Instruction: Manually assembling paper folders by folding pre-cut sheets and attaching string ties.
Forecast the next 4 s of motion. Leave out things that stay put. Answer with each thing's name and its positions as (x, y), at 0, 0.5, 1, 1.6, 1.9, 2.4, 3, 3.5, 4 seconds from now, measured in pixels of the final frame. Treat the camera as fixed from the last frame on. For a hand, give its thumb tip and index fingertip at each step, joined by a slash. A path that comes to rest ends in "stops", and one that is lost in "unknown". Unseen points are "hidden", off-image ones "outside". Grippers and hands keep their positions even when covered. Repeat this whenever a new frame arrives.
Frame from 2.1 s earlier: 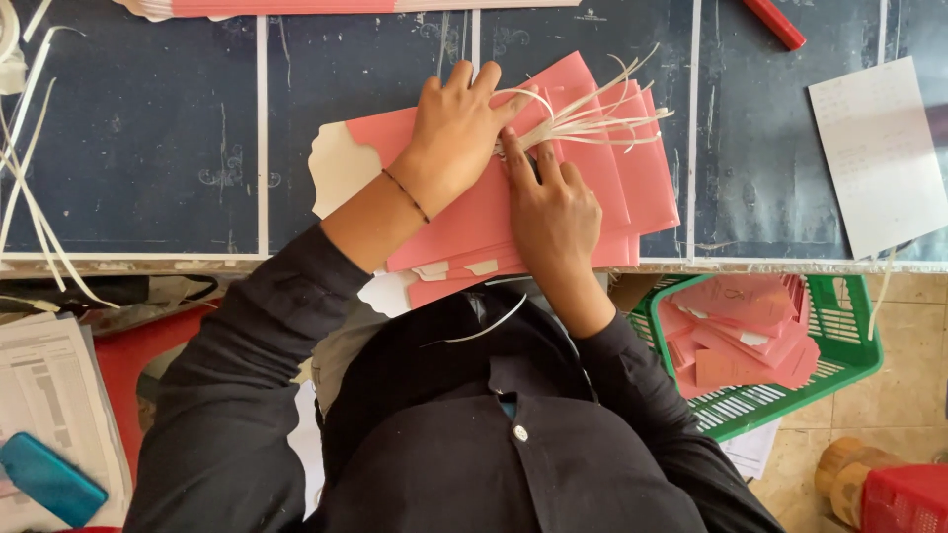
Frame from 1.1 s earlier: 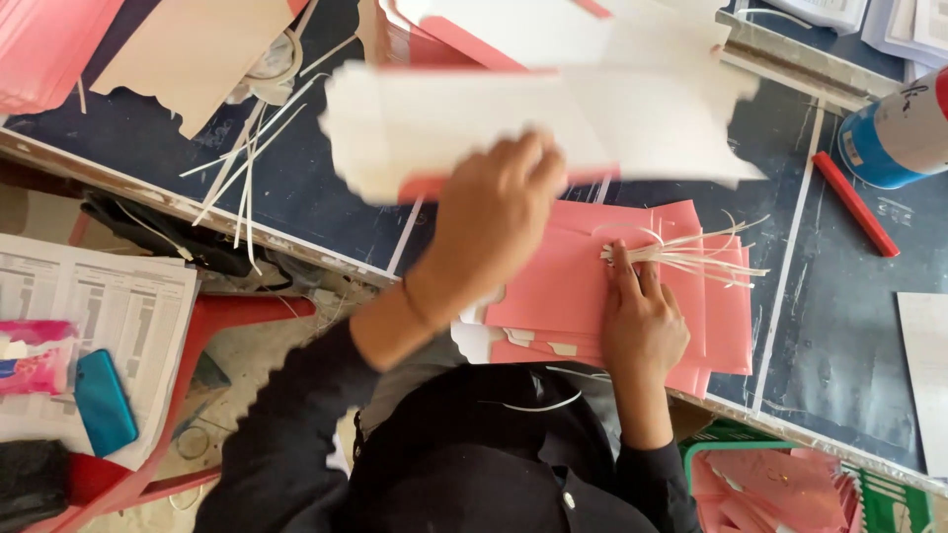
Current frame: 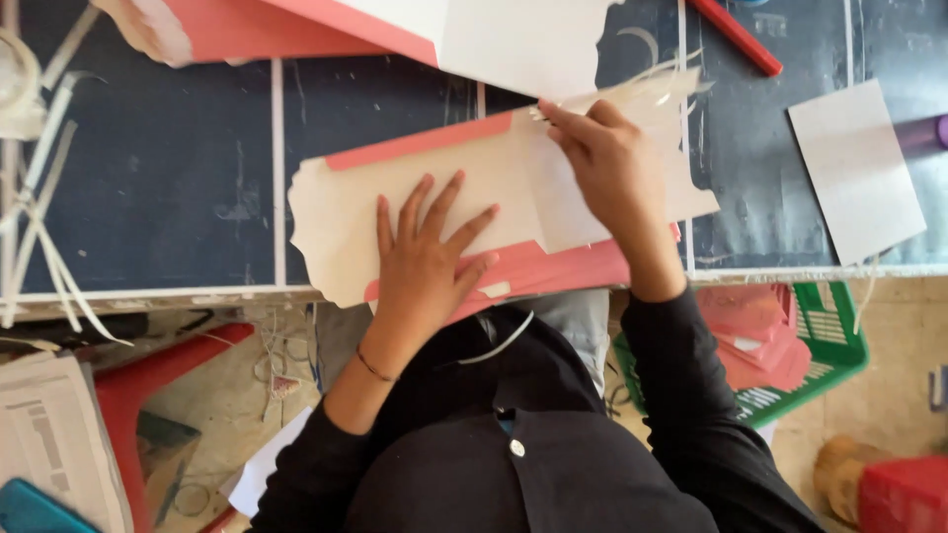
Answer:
pink and white folder sheet: (496, 192) (498, 190) (513, 185) (575, 186) (477, 202) (464, 211) (474, 206) (467, 213) hidden
pink and white folder sheet: hidden hidden hidden hidden hidden hidden hidden (494, 79) (517, 194)
bunch of white paper strips: (630, 96) (641, 226) (775, 202) (668, 166) (608, 145) (590, 156) (597, 158) (602, 156) hidden
left hand: (495, 256)/(496, 209) (495, 255)/(498, 211) (446, 268)/(439, 166) (501, 265)/(457, 168) (404, 217)/(436, 204) (441, 226)/(427, 243) (427, 185)/(399, 144) (395, 92)/(389, 100) (516, 268)/(492, 245)
right hand: (556, 132)/(547, 107) (583, 275)/(568, 248) (825, 174)/(835, 147) (692, 187)/(689, 180) (561, 186)/(546, 151) (552, 187)/(536, 157) (540, 189)/(535, 160) (550, 193)/(536, 161) (882, 126)/(873, 127)

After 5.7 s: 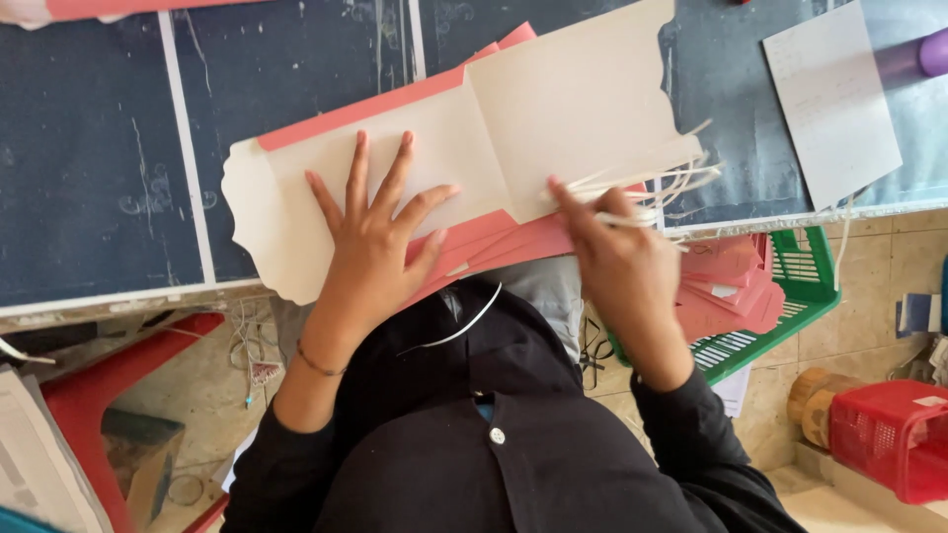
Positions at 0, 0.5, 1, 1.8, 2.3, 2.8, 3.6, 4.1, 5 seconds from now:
pink and white folder sheet: (467, 155) (479, 152) (508, 145) (419, 177) (419, 178) (421, 176) (488, 213) hidden hidden
pink and white folder sheet: hidden hidden hidden hidden hidden hidden (486, 114) (461, 148) (460, 158)
bunch of white paper strips: (637, 185) (753, 102) (660, 64) (578, 108) (569, 108) (573, 109) (642, 114) (661, 44) (630, 169)
left hand: (438, 230)/(453, 197) (428, 248)/(398, 152) (478, 230)/(437, 140) (384, 191)/(383, 236) (405, 204)/(385, 227) (391, 197)/(343, 184) (445, 214)/(430, 213) (449, 208)/(464, 177) (453, 216)/(464, 187)
right hand: (585, 214)/(565, 178) (791, 110)/(754, 101) (603, 123)/(594, 88) (514, 139)/(498, 107) (509, 136)/(498, 106) (501, 138)/(494, 107) (559, 161)/(561, 164) (583, 94)/(562, 64) (564, 231)/(542, 209)

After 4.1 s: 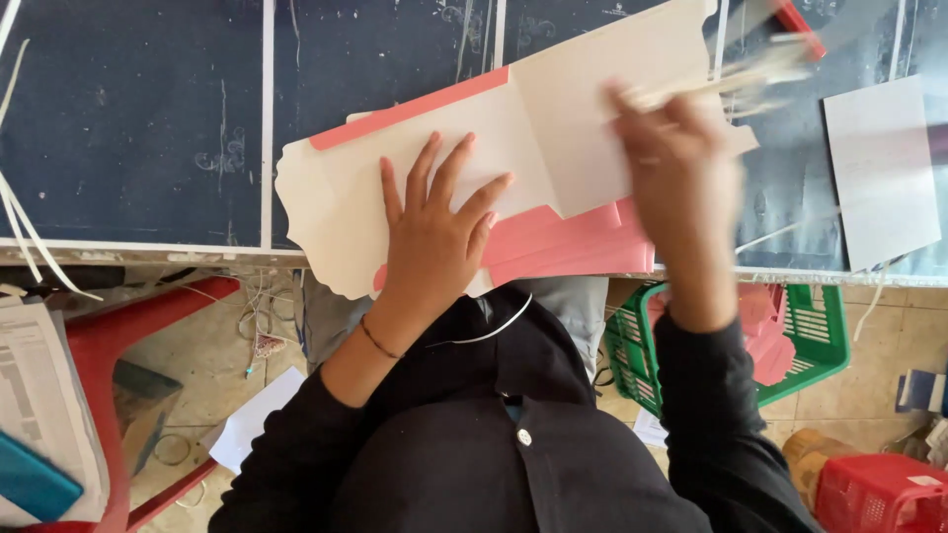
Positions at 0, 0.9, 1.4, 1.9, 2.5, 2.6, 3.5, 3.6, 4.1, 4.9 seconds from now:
bunch of white paper strips: (726, 81) (674, 198) (683, 179) (831, 137) (706, 159) (713, 162) (823, 250) (823, 294) (664, 313) hidden
left hand: (488, 209)/(509, 182) (490, 217)/(507, 191) (485, 220)/(509, 191) (463, 239)/(443, 137) stops
right hand: (639, 118)/(624, 86) (597, 249)/(579, 224) (626, 224)/(611, 195) (856, 148)/(836, 142) (634, 199)/(621, 166) (634, 203)/(624, 172) (780, 269)/(786, 243) (792, 319)/(786, 293) (685, 294)/(690, 310) (693, 319)/(686, 322)

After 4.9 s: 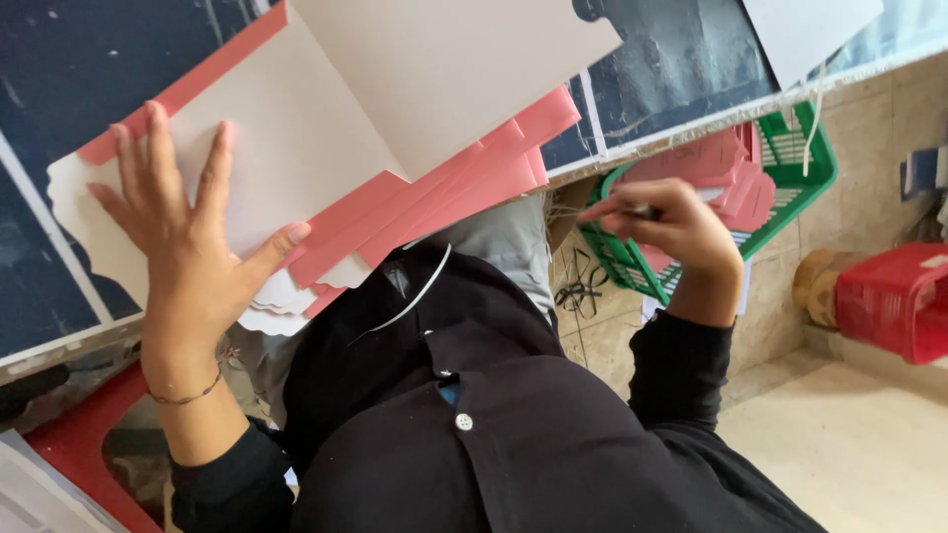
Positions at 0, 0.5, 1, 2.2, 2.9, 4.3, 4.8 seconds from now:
pink and white folder sheet: (326, 111) (385, 87) (288, 143) (299, 155) (299, 155) hidden hidden
small metal knife: (640, 212) outside (377, 87) (360, 112) hidden (385, 135) (456, 122)
left hand: (312, 231)/(227, 124) (340, 213)/(263, 109) (203, 158)/(210, 113) (75, 46)/outside (306, 211)/(296, 219) (329, 200)/(317, 159) (325, 207)/(318, 163)
right hand: (610, 217)/(604, 222) outside (377, 89)/(364, 23) (389, 100)/(376, 63) (568, 36)/(537, 4) (400, 135)/(366, 117) (491, 126)/(459, 98)

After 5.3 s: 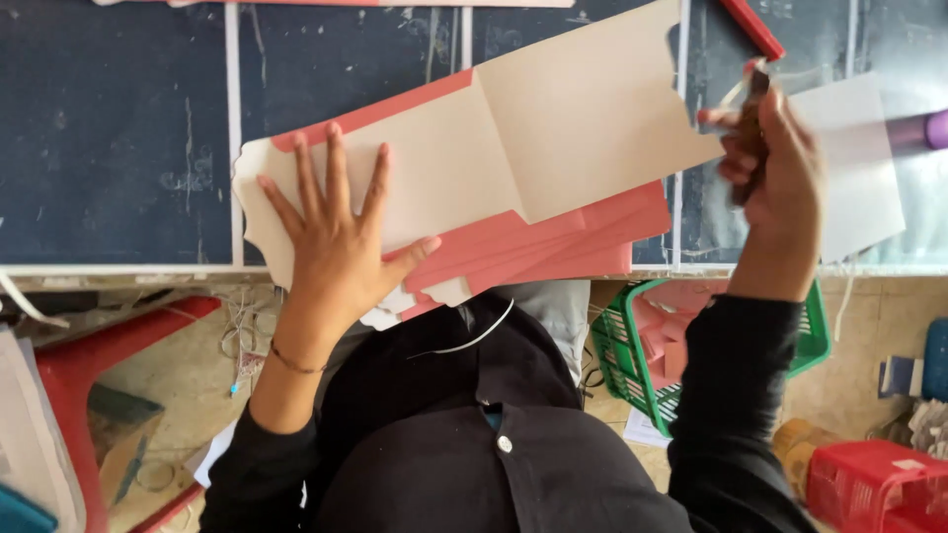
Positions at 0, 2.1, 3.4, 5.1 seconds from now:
pink and white folder sheet: (481, 155) (445, 184) hidden hidden
small metal knife: (752, 126) (517, 157) (548, 91) (781, 161)
few looped white paper strips: (748, 89) (536, 135) (601, 51) (752, 144)
left hand: (444, 246)/(389, 144) outside (460, 225)/(461, 198) (425, 248)/(375, 139)
right hand: (783, 92)/(749, 101) (514, 169)/(505, 137) (554, 98)/(542, 67) (802, 127)/(788, 102)

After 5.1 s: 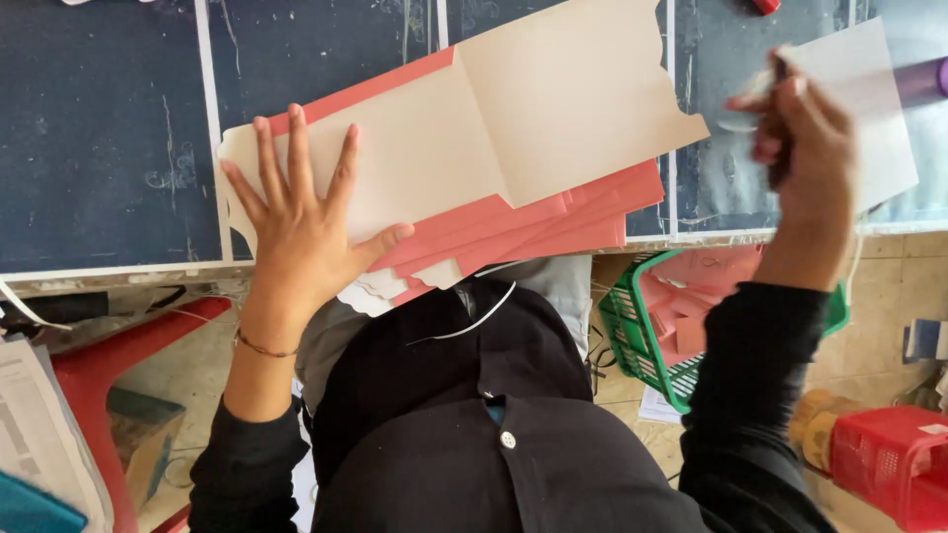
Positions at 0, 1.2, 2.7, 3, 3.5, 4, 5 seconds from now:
pink and white folder sheet: (467, 133) (442, 164) (419, 155) (420, 156) (432, 169) (388, 218) (388, 218)
pink and white folder sheet: hidden hidden outside outside outside outside (453, 156)
small metal knife: (779, 118) (504, 120) hidden hidden (513, 118) hidden hidden
few looped white paper strips: (748, 104) (564, 116) (517, 133) (545, 125) (532, 134) (499, 307) (509, 320)
left hand: (415, 233)/(356, 125) (414, 193)/(392, 210) (480, 149)/(489, 95) (495, 116)/(510, 75) outside unknown
right hand: (799, 81)/(785, 56) (514, 126)/(506, 97) (496, 135)/(490, 102) (509, 141)/(504, 112) (523, 137)/(510, 98) (524, 351)/(535, 331) (556, 247)/(529, 200)

